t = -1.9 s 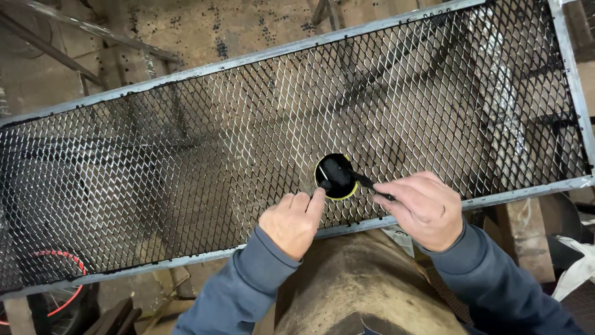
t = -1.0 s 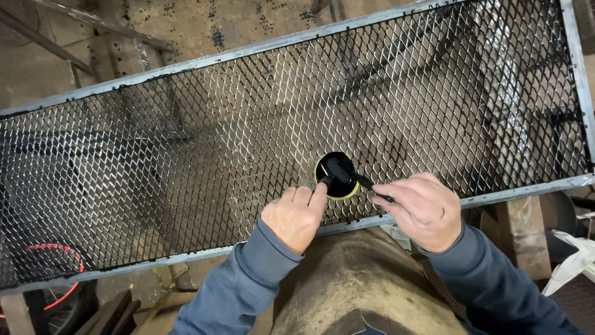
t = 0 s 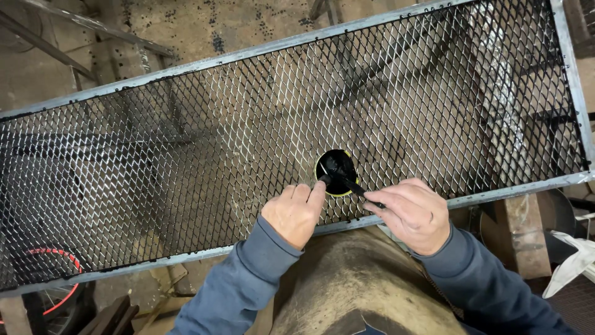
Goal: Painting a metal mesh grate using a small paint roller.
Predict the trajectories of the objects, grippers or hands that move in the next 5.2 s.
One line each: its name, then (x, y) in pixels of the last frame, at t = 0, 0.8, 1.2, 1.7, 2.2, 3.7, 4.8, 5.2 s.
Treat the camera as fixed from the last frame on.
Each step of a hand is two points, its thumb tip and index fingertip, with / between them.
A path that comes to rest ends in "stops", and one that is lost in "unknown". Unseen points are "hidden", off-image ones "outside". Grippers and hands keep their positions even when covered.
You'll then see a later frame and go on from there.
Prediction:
small black paint roller: (327, 173) (326, 173) (327, 171) (328, 171) (328, 170) (256, 149) (243, 152) (223, 84)
black paintbrush: (355, 188) (360, 190) (356, 191) (363, 190) (361, 191) (350, 186) (344, 178) (344, 178)
left hand: (312, 201)/(317, 182) (309, 201)/(315, 181) (309, 199)/(316, 178) (309, 199)/(316, 179) (309, 197)/(317, 176) (263, 181)/(251, 167) (251, 185)/(239, 169) (231, 114)/(221, 102)
right hand: (370, 207)/(370, 193) (374, 206)/(375, 193) (370, 207)/(369, 192) (377, 206)/(378, 193) (374, 207)/(374, 194) (360, 191)/(359, 180) (389, 203)/(398, 183) (395, 207)/(403, 188)

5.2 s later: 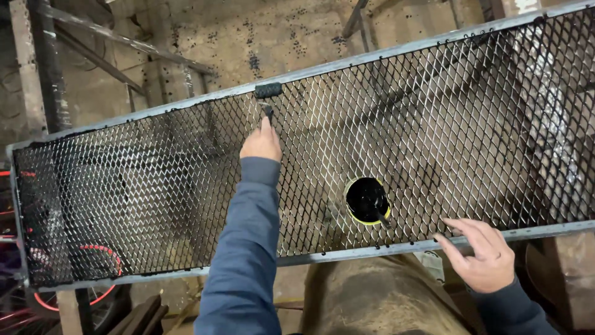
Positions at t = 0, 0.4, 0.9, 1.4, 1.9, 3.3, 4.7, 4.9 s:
small black paint roller: (267, 102) (277, 151) (267, 147) (253, 128) (258, 144) (286, 237) (305, 217) (305, 229)
left hand: (272, 131)/(264, 119) (288, 173)/(278, 164) (277, 169)/(268, 160) (257, 151)/(249, 142) (262, 169)/(254, 158) (284, 280)/(279, 261) (312, 250)/(303, 236) (308, 264)/(301, 248)
right hand: (438, 238)/(449, 220) (440, 236)/(450, 218) (439, 232)/(448, 216) (440, 234)/(447, 219) (438, 235)/(444, 217) (431, 240)/(437, 223) (457, 256)/(461, 240) (459, 256)/(463, 239)

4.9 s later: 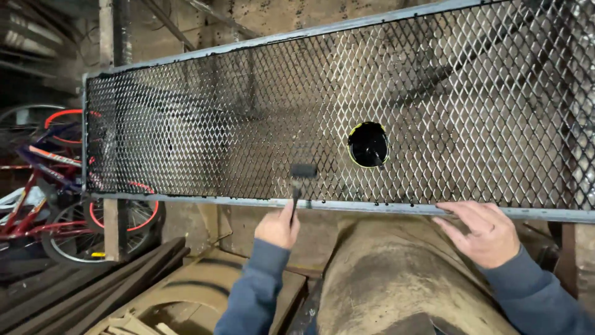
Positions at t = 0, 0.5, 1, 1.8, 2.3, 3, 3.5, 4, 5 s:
small black paint roller: (298, 184) (292, 152) (287, 166) (262, 199) (260, 107) (255, 164) (290, 154) (335, 148) (314, 151)
left hand: (295, 217)/(291, 201) (288, 180)/(283, 166) (287, 196)/(281, 183) (260, 228)/(255, 215) (267, 130)/(261, 123) (220, 178)/(232, 167) (251, 166)/(267, 157) (298, 163)/(314, 150) (280, 165)/(296, 154)
right hand: (437, 223)/(442, 205) (433, 220)/(436, 203) (427, 221)/(430, 206) (422, 224)/(426, 209) (400, 240)/(403, 228) (351, 242)/(360, 231) (350, 238)/(359, 230) (357, 237)/(367, 230) (363, 245)/(375, 239)

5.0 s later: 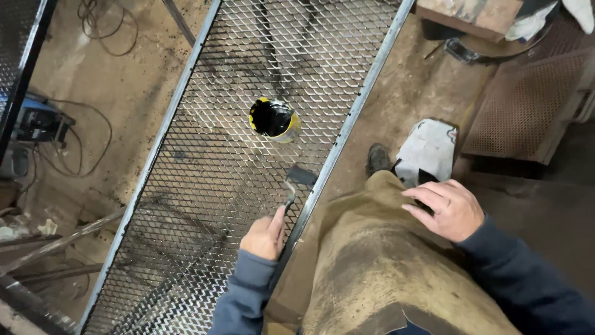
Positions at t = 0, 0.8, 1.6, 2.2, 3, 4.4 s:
small black paint roller: (293, 189) (276, 263) (305, 217) (340, 202) (321, 186) (308, 190)
yellow can of black paint: (274, 120) (254, 204) (338, 101) (386, 40) (404, 46) (404, 46)
left hand: (282, 227)/(283, 206) (271, 308)/(265, 286) (316, 259)/(305, 241) (370, 225)/(352, 219) (352, 204)/(332, 201) (336, 211)/(317, 206)
right hand: (405, 208)/(408, 194) (290, 209)/(265, 170) (349, 119)/(350, 74) (382, 71)/(384, 26) (434, 83)/(437, 32) (446, 92)/(441, 74)

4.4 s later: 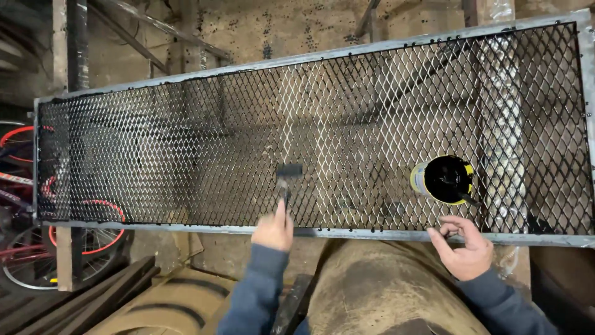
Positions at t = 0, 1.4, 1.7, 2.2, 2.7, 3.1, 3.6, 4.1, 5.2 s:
small black paint roller: (286, 183) (271, 198) (269, 200) (268, 199) (276, 176) (280, 163) (275, 131) (271, 147) (262, 88)
left hand: (287, 216)/(280, 199) (268, 234)/(263, 217) (267, 234)/(261, 218) (267, 232)/(262, 217) (276, 209)/(271, 193) (276, 196)/(271, 181) (277, 160)/(270, 149) (269, 177)/(263, 161) (259, 110)/(255, 100)
right hand: (433, 231)/(445, 218) (297, 160)/(299, 155) (297, 159)/(300, 154) (296, 158)/(298, 153) (370, 246)/(376, 239) (457, 287)/(465, 279) (451, 278)/(462, 274) (436, 280)/(445, 284) (432, 280)/(439, 278)

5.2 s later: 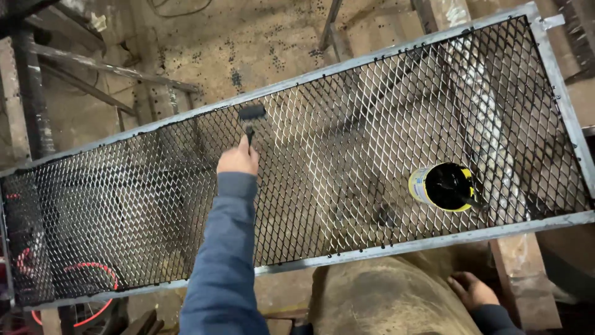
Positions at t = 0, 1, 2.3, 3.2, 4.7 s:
small black paint roller: (250, 124) (258, 123) (270, 123) (279, 121) (303, 225)
left hand: (251, 147)/(245, 137) (253, 149)/(249, 137) (273, 143)/(268, 138) (288, 145)/(279, 139) (311, 266)/(301, 247)
right hand: (448, 281)/(454, 276) (444, 275)/(450, 267) (442, 270)/(448, 261) (444, 269)/(450, 259) (439, 258)/(452, 249)

